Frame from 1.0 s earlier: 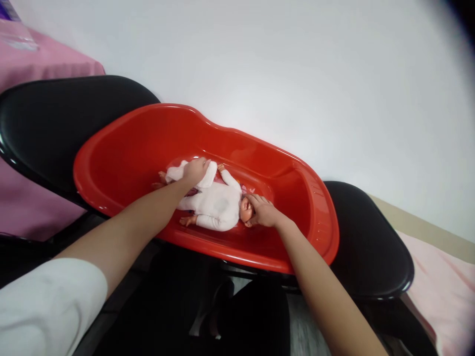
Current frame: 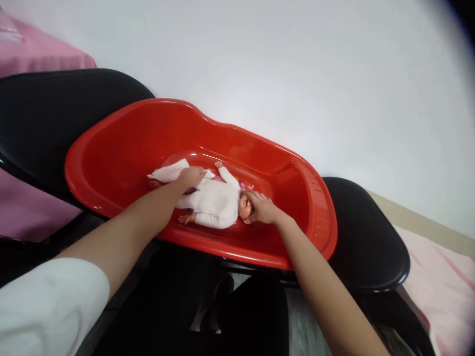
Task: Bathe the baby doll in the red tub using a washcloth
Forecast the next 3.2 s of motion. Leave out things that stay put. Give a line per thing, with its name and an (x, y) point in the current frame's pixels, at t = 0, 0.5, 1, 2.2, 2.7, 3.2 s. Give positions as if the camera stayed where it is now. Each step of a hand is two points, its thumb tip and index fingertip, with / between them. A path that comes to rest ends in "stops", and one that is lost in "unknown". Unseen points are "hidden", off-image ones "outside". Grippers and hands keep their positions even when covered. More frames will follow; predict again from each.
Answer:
white washcloth: (177, 172) (228, 190) (215, 183) (221, 181) (211, 176) (197, 177)
left hand: (208, 172)/(204, 176) (233, 182)/(233, 183) (220, 181)/(218, 179) (222, 183)/(222, 180) (219, 173)/(216, 171) (222, 181)/(220, 180)

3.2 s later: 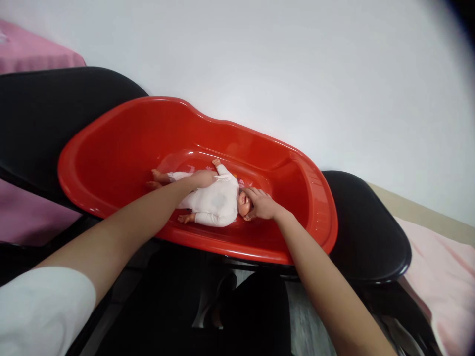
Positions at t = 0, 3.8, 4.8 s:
white washcloth: (194, 176) hidden (216, 173)
right hand: (247, 219)/(240, 188) (239, 196)/(239, 191) (240, 197)/(240, 195)

